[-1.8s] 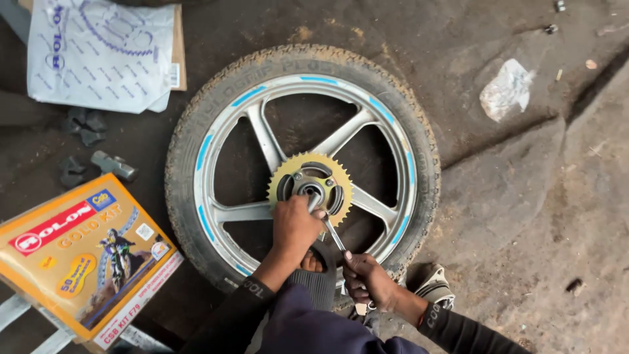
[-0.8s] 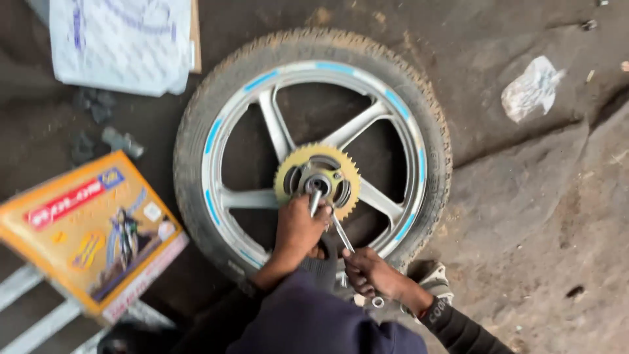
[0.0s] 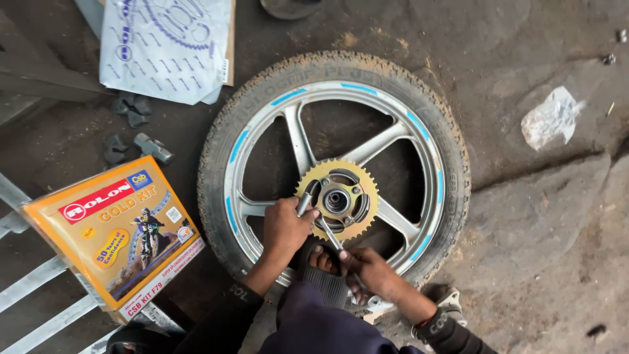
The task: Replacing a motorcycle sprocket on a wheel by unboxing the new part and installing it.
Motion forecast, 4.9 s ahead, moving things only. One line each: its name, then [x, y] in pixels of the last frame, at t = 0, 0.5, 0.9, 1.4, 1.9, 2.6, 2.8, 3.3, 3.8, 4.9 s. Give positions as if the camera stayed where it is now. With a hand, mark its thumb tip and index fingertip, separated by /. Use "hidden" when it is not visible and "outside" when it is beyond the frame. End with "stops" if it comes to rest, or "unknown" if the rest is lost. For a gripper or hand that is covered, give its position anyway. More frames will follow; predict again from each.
silver combination spanner: [335, 242] [336, 236] [336, 231] [337, 225] [342, 228] [344, 238] [344, 238] [340, 224] [359, 231] [364, 247]
steel socket wrench: [303, 205] [317, 203] [325, 200] [310, 182] [321, 173] [333, 178] [335, 180] [331, 171] [350, 175] [359, 194]
left hand: [318, 209]/[310, 209] [313, 215]/[307, 209] [324, 209]/[318, 204] [321, 188]/[315, 185] [327, 179]/[318, 177] [322, 191]/[322, 183] [322, 192]/[323, 181] [326, 186]/[327, 172] [351, 187]/[345, 181] [347, 197]/[349, 193]

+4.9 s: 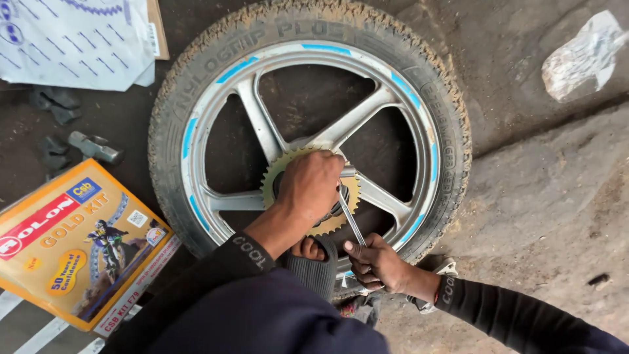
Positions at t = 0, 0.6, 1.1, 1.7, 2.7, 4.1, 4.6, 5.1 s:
silver combination spanner: [355, 228] [349, 226] [349, 245] [362, 236] [366, 248] [320, 243] [318, 242] [324, 206]
steel socket wrench: [345, 172] [352, 164] [323, 200] [320, 201] [324, 208] [297, 192] [296, 195] [294, 156]
left hand: [331, 177]/[333, 171] [335, 171]/[338, 167] [325, 210]/[322, 199] [327, 207]/[320, 207] [324, 218]/[318, 208] [298, 200]/[291, 196] [294, 206]/[292, 194] [300, 166]/[292, 160]
right hand: [346, 240]/[371, 266] [339, 241]/[352, 263] [358, 261]/[361, 277] [369, 246]/[382, 264] [364, 263]/[378, 276] [320, 251]/[334, 274] [314, 250]/[319, 267] [331, 215]/[343, 245]

